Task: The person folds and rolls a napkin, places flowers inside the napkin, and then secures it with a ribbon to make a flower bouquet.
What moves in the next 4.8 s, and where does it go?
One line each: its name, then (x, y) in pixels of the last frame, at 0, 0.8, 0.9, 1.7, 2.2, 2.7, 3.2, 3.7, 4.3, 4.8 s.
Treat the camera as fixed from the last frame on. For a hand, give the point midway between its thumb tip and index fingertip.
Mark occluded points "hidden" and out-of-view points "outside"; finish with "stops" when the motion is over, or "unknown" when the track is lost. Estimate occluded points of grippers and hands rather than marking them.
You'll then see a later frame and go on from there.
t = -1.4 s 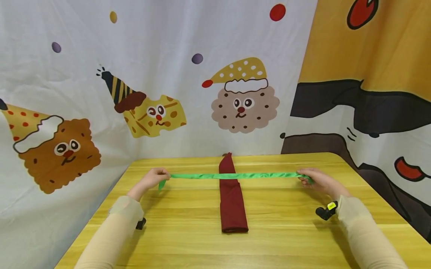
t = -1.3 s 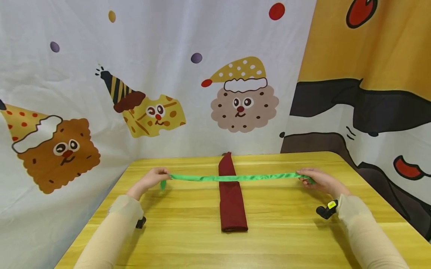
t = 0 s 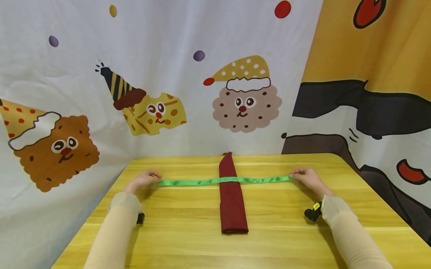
green ribbon: (229, 179) (229, 181) (229, 181) (229, 187) (229, 191) (228, 190) (228, 180) (228, 172) (229, 167) (227, 159)
left hand: (161, 181) (152, 191) (152, 192) (147, 196) (146, 198) (147, 196) (155, 181) (155, 172) (159, 169) (160, 159)
right hand: (292, 175) (293, 180) (293, 181) (296, 188) (297, 191) (297, 190) (300, 176) (302, 170) (301, 164) (293, 157)

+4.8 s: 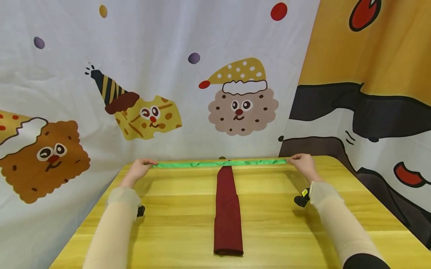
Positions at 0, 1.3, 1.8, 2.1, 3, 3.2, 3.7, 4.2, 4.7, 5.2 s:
green ribbon: (224, 164) (224, 156) (223, 162) (223, 162) (222, 163) (222, 164) (221, 167) (219, 168) (219, 170) (218, 172)
left hand: (155, 164) (160, 157) (164, 159) (166, 161) (166, 168) (166, 168) (165, 169) (164, 171) (163, 173) (162, 177)
right hand: (290, 160) (286, 153) (282, 155) (283, 159) (280, 164) (280, 165) (281, 163) (281, 164) (283, 166) (285, 169)

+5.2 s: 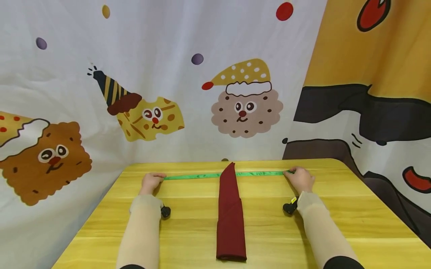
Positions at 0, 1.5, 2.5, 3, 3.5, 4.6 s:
green ribbon: (220, 175) (219, 185) (218, 190) (218, 193) stops
left hand: (164, 179) (160, 189) (157, 193) (156, 196) stops
right hand: (289, 172) (295, 183) (299, 188) (300, 191) stops

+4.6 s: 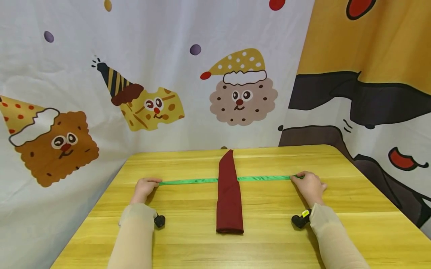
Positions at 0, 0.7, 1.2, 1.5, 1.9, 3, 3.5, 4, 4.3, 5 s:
right hand: (296, 177) (298, 177) (296, 179) (296, 181) (298, 180) (267, 154) (247, 166) (246, 171) (244, 171) (242, 170)

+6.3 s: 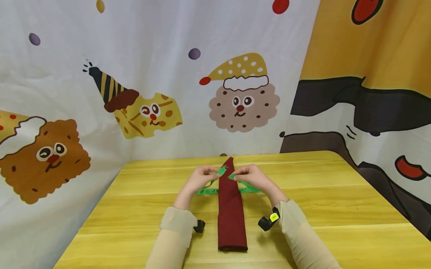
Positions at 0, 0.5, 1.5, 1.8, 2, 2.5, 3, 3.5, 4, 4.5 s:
green ribbon: (218, 191) (218, 189) (223, 188) (223, 187) (221, 187) (228, 184) stops
left hand: (220, 175) (225, 181) (225, 185) (228, 185) (229, 184) (220, 179) (210, 179) (211, 181) stops
right hand: (233, 178) (227, 182) (229, 187) (230, 184) (229, 182) (234, 177) (250, 177) (245, 182) stops

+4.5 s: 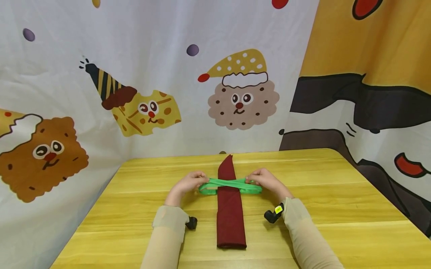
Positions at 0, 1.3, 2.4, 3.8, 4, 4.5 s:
left hand: (209, 182) (182, 176) (168, 183) (169, 186) (171, 180) (201, 172)
right hand: (247, 181) (262, 179) (276, 175) (279, 177) (280, 175) (255, 170)

